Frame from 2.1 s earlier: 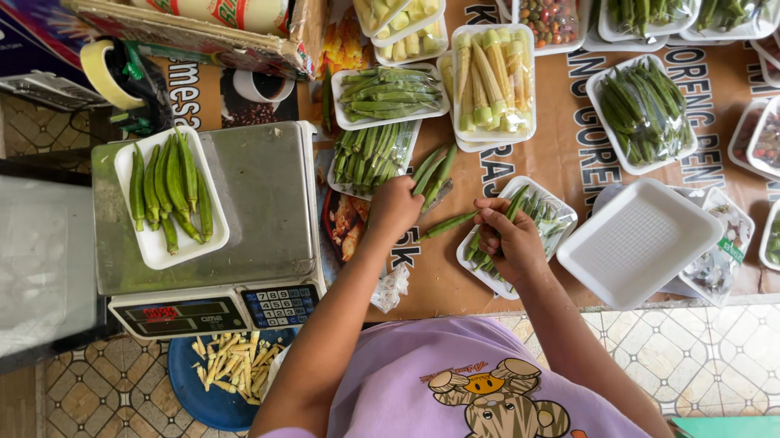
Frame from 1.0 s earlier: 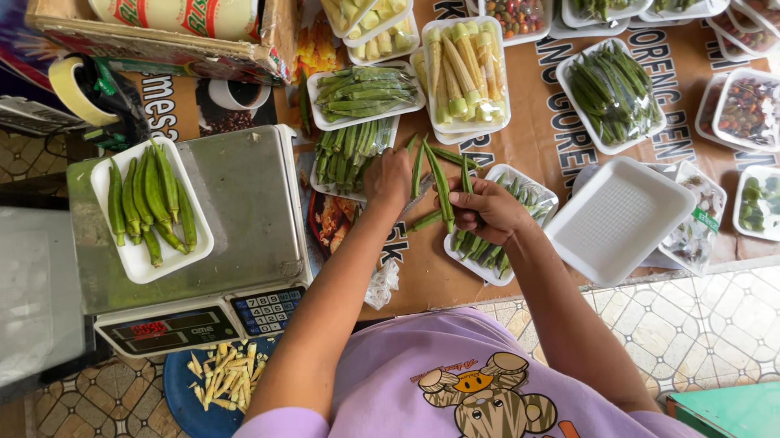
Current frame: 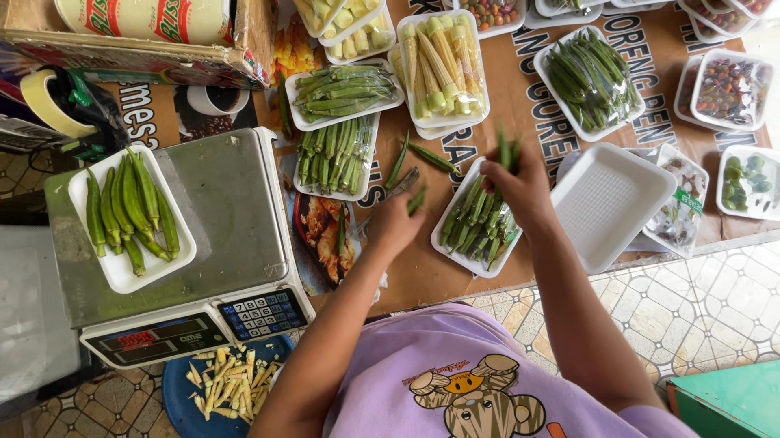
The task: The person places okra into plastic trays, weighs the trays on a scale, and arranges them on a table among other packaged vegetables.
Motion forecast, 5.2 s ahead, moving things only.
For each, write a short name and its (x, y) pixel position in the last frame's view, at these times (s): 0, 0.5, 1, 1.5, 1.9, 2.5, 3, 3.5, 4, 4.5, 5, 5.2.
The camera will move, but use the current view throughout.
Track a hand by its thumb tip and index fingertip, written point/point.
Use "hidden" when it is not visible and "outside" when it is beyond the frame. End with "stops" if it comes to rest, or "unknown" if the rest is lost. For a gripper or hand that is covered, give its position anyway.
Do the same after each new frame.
bunch of okra pods: (503, 161) (440, 160) (407, 229) (287, 245) (267, 258) (264, 281) (248, 278) (241, 282) (169, 293) (149, 304) (177, 294) (178, 292)
short okra pod: (368, 197) (344, 225) (258, 227) (239, 214) (192, 183) (197, 182) (73, 232) (61, 218) (98, 290) (49, 249) (77, 208) (59, 211)
long okra pod: (417, 200) (367, 222) (283, 254) (232, 207) (220, 232) (246, 238) (238, 228) (233, 233) (143, 266) (58, 238) (89, 204) (100, 208)
left hand: (426, 214)/(416, 214) (360, 221)/(374, 202) (251, 210)/(286, 218) (250, 228)/(242, 208) (165, 181)/(193, 185) (178, 186)/(189, 196) (70, 251)/(62, 253) (43, 248)/(55, 248) (65, 306)/(90, 293) (40, 264)/(41, 257) (65, 222)/(66, 230) (30, 217)/(47, 222)
right hand: (482, 165)/(490, 158) (443, 176)/(453, 162) (387, 227)/(384, 204) (255, 246)/(268, 234) (238, 260)/(253, 245) (239, 280)/(255, 265) (232, 274)/(242, 263) (221, 278)/(233, 265) (143, 310)/(162, 292) (123, 323)/(137, 308) (154, 308)/(165, 296) (156, 304)/(165, 292)

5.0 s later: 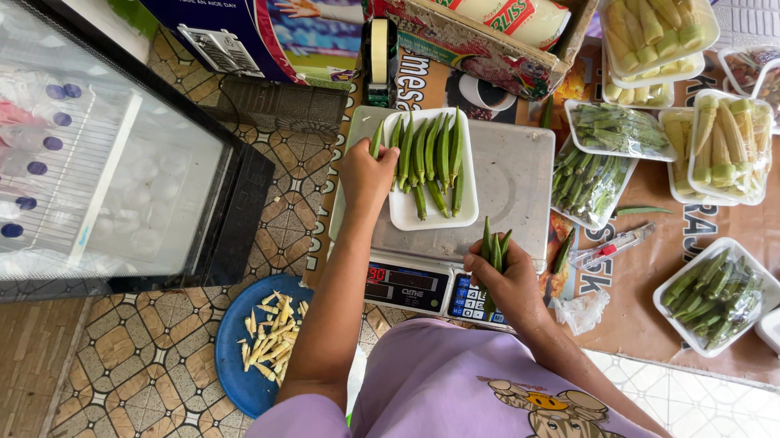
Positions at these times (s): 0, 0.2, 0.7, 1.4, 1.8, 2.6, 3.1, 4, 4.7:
bunch of okra pods: (494, 255) (495, 254) (467, 243) (452, 246) (439, 227) (431, 208) (436, 212) (510, 257) (519, 264)
left hand: (395, 152)/(386, 159) (389, 138)/(377, 146) (421, 195)/(435, 184) (407, 201)/(392, 182) (401, 206)/(389, 183) (400, 207)/(382, 174) (372, 204)/(365, 195) (501, 297)/(484, 277) (485, 304)/(472, 304)
right hand: (466, 259)/(472, 252) (469, 257)/(474, 249) (437, 244)/(445, 226) (445, 253)/(455, 241) (433, 234)/(444, 223) (434, 224)/(441, 205) (432, 225)/(441, 204) (510, 232)/(497, 245) (532, 220)/(523, 231)

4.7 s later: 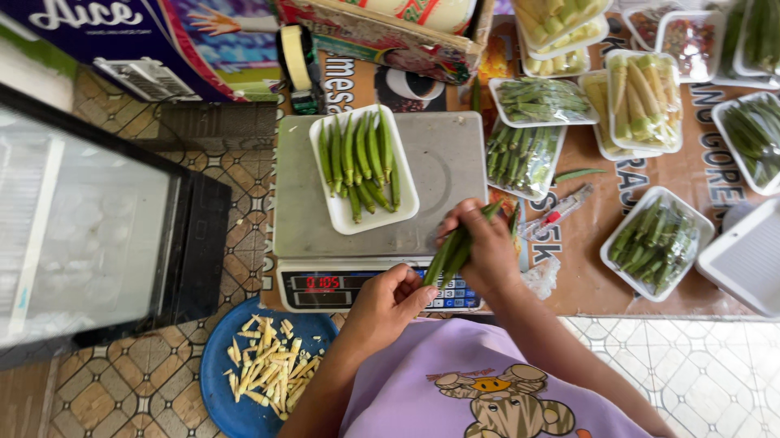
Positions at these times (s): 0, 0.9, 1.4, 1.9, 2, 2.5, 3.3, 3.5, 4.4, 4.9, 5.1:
bunch of okra pods: (458, 247) (470, 233) (450, 281) (463, 280) (462, 283) (449, 237) (408, 239) (410, 236) (401, 208) (408, 199) (416, 202)
slender okra pod: hidden (420, 263) (396, 240) (399, 249) (396, 247) (406, 218) (387, 210) (388, 208) (385, 176) (385, 161) (379, 144)
left hand: (432, 293)/(421, 294) (419, 278)/(424, 267) (409, 258)/(403, 255) (395, 255)/(393, 221) (396, 257)/(394, 222) (379, 209)/(369, 208) (375, 197)/(367, 192) (374, 188)/(366, 182) (386, 142)/(365, 122) (383, 140)/(364, 122) (382, 136)/(361, 123)
right hand: (464, 202)/(457, 214) (447, 204)/(451, 207) (417, 277)/(415, 262) (440, 257)/(427, 258) (432, 275)/(426, 261) (420, 237)/(429, 229) (393, 239)/(394, 226) (396, 236)/(398, 230) (393, 219)/(399, 211) (394, 213)/(402, 203) (398, 217)/(406, 202)

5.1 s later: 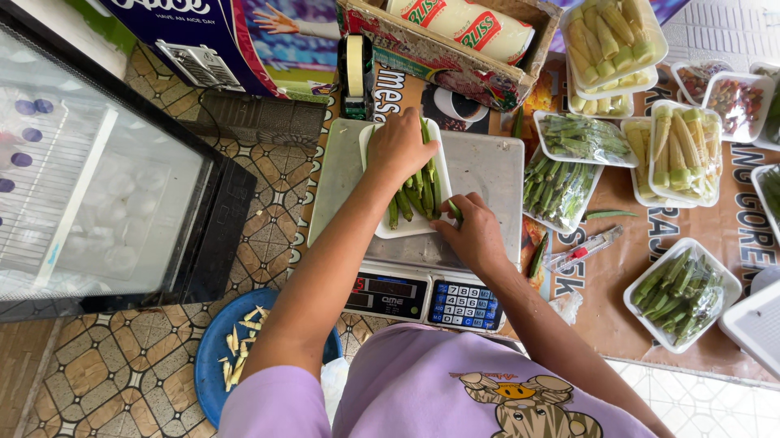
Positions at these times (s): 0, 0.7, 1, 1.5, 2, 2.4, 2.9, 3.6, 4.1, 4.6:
bunch of okra pods: (455, 213) (449, 212) (453, 213) (448, 161) (457, 170) (470, 183) (502, 224) (409, 186) (432, 235) (396, 187)
curved okra pod: hidden hidden hidden hidden hidden hidden (459, 249) (373, 234) (390, 230) (374, 231)
left hand: (434, 145)/(416, 131) (419, 216)/(409, 208) (407, 226)/(392, 209) (401, 224)/(391, 214) (396, 225)/(383, 215) (396, 221)/(384, 215) (449, 280)/(440, 275) (372, 260)/(368, 264) (386, 253)/(386, 248) (380, 251)/(368, 256)
right hand: (434, 225)/(444, 212) (433, 222)/(444, 201) (432, 221)/(445, 196) (432, 170)/(445, 162) (436, 172)/(441, 172) (443, 166)/(446, 165) (512, 170)/(496, 179) (397, 191)/(386, 179) (391, 228)/(400, 231) (390, 208)/(380, 191)

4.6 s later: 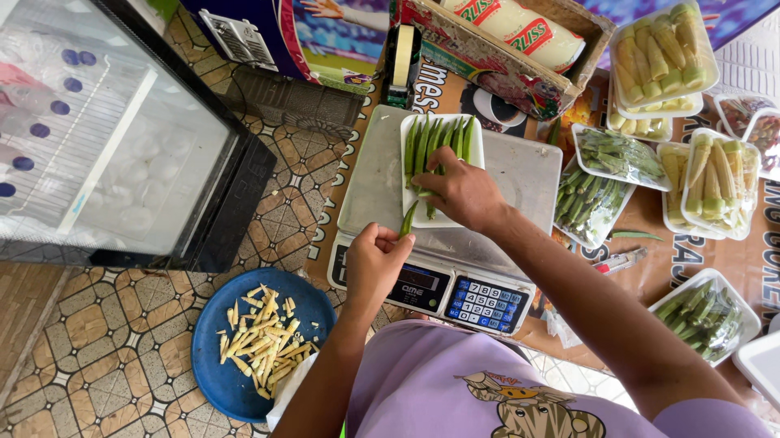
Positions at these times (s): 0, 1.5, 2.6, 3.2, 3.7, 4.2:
bunch of okra pods: (436, 178) (439, 154) hidden hidden hidden hidden
curved okra pod: (408, 219) hidden (484, 226) (491, 166) (479, 152) (477, 156)
left hand: (411, 239)/(398, 242) (402, 192)/(403, 184) (475, 242)/(478, 242) (469, 224)/(467, 225) (436, 229)/(435, 226) (381, 217)/(379, 211)
right hand: (427, 198)/(420, 180) (439, 157)/(425, 147) (614, 147)/(604, 174) (490, 183)/(496, 185) (477, 166)/(486, 168) (509, 166)/(512, 169)

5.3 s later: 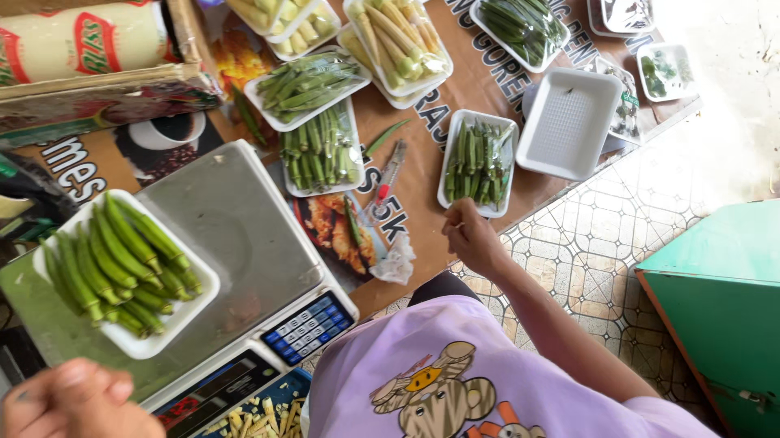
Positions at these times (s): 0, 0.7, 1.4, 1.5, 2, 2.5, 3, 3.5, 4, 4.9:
thin okra pod: (385, 135) (385, 135) (359, 188) (334, 158) (333, 118) (330, 63) (510, 113) (475, 61) (454, 68) (454, 68)
dark okra pod: (352, 223) (352, 223) hidden hidden hidden (318, 52) (518, 83) (504, 68) (497, 60) (497, 60)
green okra pod: (247, 116) (247, 116) (247, 116) (247, 116) (277, 91) (326, 51) (513, 121) (461, 62) (464, 70) (464, 70)
left hand: (59, 366)/(82, 379) (415, 180)/(397, 161) (370, 203)/(363, 205) (350, 162)/(333, 163) (230, 121)/(222, 117) (351, 72)/(349, 79) (545, 113)/(543, 108) (501, 85)/(477, 51) (562, 73)/(507, 57) (430, 256)/(388, 253)
right hand: (454, 228)/(453, 222) (570, 182)/(560, 181) (558, 166)/(551, 169) (557, 160)/(548, 162) (609, 173)/(597, 174) (587, 151)/(576, 151) (559, 123)/(535, 124) (587, 171)/(575, 169) (581, 122)/(572, 120) (547, 136)/(549, 151)

